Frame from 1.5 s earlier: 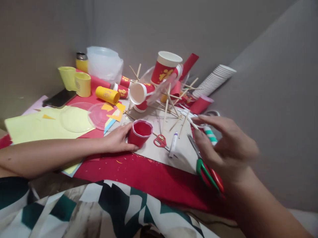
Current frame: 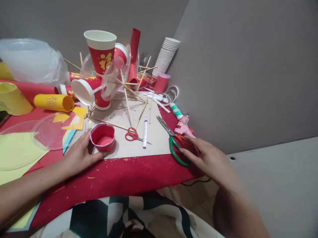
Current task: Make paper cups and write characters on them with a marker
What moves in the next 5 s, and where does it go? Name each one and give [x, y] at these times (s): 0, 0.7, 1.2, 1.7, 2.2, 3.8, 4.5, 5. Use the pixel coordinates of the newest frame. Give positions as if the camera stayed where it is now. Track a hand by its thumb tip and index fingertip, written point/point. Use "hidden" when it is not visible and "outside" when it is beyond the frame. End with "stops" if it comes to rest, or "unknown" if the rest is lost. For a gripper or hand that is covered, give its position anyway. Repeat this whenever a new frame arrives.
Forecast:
red paper cup with pink rim: [103, 139] [103, 139] [102, 137] [102, 137] [103, 138] [104, 140] [100, 136] [107, 150]
large scissors with green and orange handles: [176, 140] [174, 139] [175, 139] [175, 133] [170, 120] hidden [172, 127] [172, 127]
white marker with purple band: [145, 133] [145, 133] [145, 133] [145, 133] [145, 133] [161, 123] [138, 136] [141, 135]
left hand: [108, 150]/[104, 131] [109, 150]/[105, 131] [108, 150]/[105, 131] [108, 150]/[104, 133] [107, 149]/[104, 131] [107, 156]/[107, 130] [95, 145]/[93, 120] [86, 147]/[88, 141]
right hand: [180, 147]/[181, 137] [178, 147]/[179, 135] [178, 148]/[179, 136] [177, 142]/[180, 131] [173, 129]/[175, 120] [136, 127]/[133, 114] [119, 146]/[111, 139] [127, 145]/[118, 138]

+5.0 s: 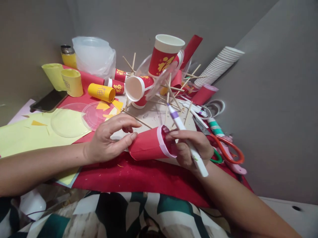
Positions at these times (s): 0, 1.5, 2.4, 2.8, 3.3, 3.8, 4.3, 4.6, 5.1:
red paper cup with pink rim: [152, 143] [149, 143] [149, 141] [142, 137] [139, 150] [141, 146] [144, 145] stops
white marker with purple band: [187, 140] [174, 139] [180, 139] [168, 146] [167, 147] [163, 146] [164, 144] [165, 145] [161, 144]
left hand: [135, 134]/[142, 130] [147, 153]/[144, 156] [143, 153]/[151, 144] [139, 150]/[141, 146] [132, 146]/[137, 141] [135, 144]/[140, 141] [135, 143]/[144, 138] [134, 144]/[144, 137] [129, 143]/[143, 136]
right hand: [172, 145]/[170, 136] [150, 151]/[146, 148] [154, 148]/[155, 142] [149, 153]/[148, 145] [149, 152]/[147, 148] [146, 151]/[144, 143] [148, 150]/[145, 143] [148, 151]/[146, 143] [146, 149]/[143, 141]

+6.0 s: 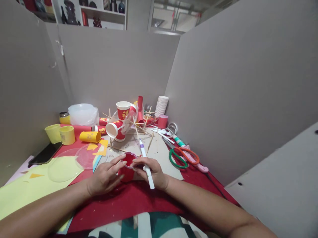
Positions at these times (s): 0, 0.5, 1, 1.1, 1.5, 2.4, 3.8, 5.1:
red paper cup with pink rim: [128, 167] [131, 165] [130, 171] [131, 171] [131, 167] [127, 170] [133, 164] [50, 146]
white marker with purple band: [147, 165] [149, 165] [148, 166] [147, 166] [148, 162] [144, 168] [142, 148] [141, 170]
left hand: [119, 174]/[127, 163] [125, 177]/[130, 163] [129, 178]/[130, 170] [130, 178]/[130, 172] [126, 172]/[131, 166] [126, 159]/[124, 154] [131, 155]/[131, 157] [48, 136]/[44, 142]
right hand: [134, 170]/[132, 162] [137, 172]/[135, 165] [135, 174]/[134, 166] [134, 174]/[133, 167] [136, 170]/[135, 164] [133, 178]/[130, 172] [135, 155]/[130, 150] [133, 177]/[127, 173]

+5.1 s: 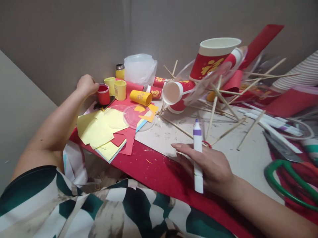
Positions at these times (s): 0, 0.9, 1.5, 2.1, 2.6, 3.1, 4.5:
white marker with purple band: [198, 156] [194, 155] [193, 155] [247, 141] [230, 137] [227, 145] [239, 135]
golden yellow paper cup with written character: [141, 98] [145, 97] [140, 86] [171, 123] [185, 137] [183, 141] [189, 141]
left hand: [102, 85]/[99, 89] [142, 107]/[147, 92] [141, 88]/[141, 77] [169, 113]/[176, 114] [182, 135]/[184, 127] [180, 138]/[190, 128] [181, 156]/[181, 153]
right hand: [179, 155]/[175, 149] [179, 154]/[170, 145] [178, 154]/[170, 145] [204, 138]/[225, 120] [197, 135]/[203, 122] [191, 142]/[195, 130] [203, 135]/[207, 122]

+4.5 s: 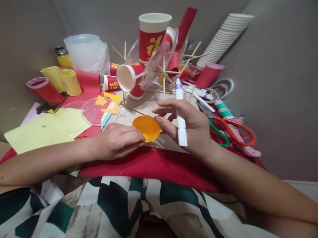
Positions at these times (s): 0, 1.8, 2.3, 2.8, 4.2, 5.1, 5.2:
white marker with purple band: [181, 112] [176, 115] [175, 116] stops
right hand: [157, 119]/[157, 106] [158, 115]/[155, 109] [159, 114]/[155, 109] [157, 115]/[154, 111] stops

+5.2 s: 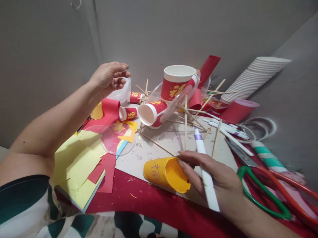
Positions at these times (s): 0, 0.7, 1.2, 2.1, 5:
white marker with purple band: [206, 171] [220, 170] [240, 181] [187, 188] [167, 184]
golden yellow paper cup with written character: [166, 175] [169, 169] [175, 173] [93, 95] [132, 115]
left hand: [126, 70]/[127, 70] [165, 189]/[199, 143] [172, 201]/[187, 138] [109, 100]/[97, 81] [217, 155]/[213, 147]
right hand: [183, 161]/[178, 157] [192, 159]/[189, 153] [200, 165]/[202, 159] [169, 183]/[164, 179] [159, 179]/[152, 175]

